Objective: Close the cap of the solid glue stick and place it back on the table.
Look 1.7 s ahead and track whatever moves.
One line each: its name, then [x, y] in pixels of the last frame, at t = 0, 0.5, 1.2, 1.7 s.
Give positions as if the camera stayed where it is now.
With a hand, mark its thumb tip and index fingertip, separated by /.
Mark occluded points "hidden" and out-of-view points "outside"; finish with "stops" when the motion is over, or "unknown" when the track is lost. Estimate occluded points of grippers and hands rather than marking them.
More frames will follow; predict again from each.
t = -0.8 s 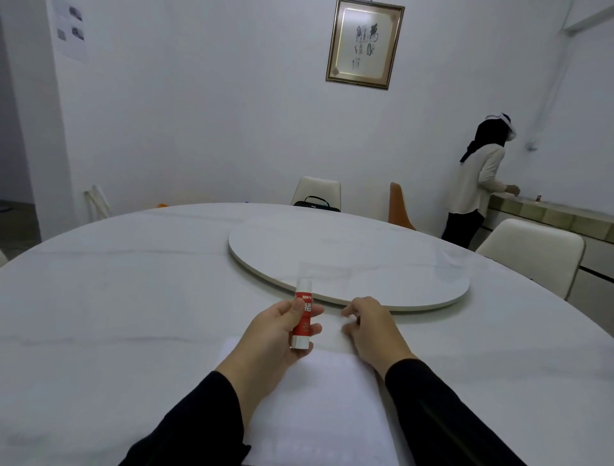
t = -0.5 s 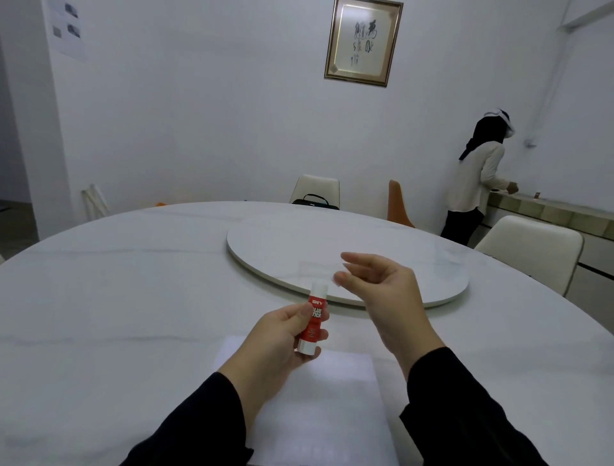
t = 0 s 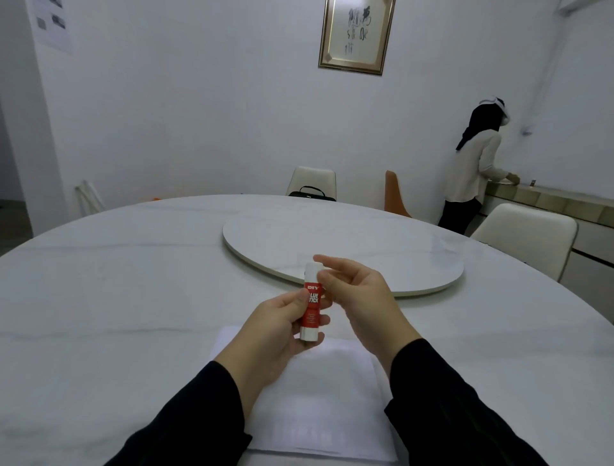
left hand: [308, 290]/[327, 294] [310, 291]/[328, 299] [305, 293]/[322, 297] [301, 287]/[312, 292]

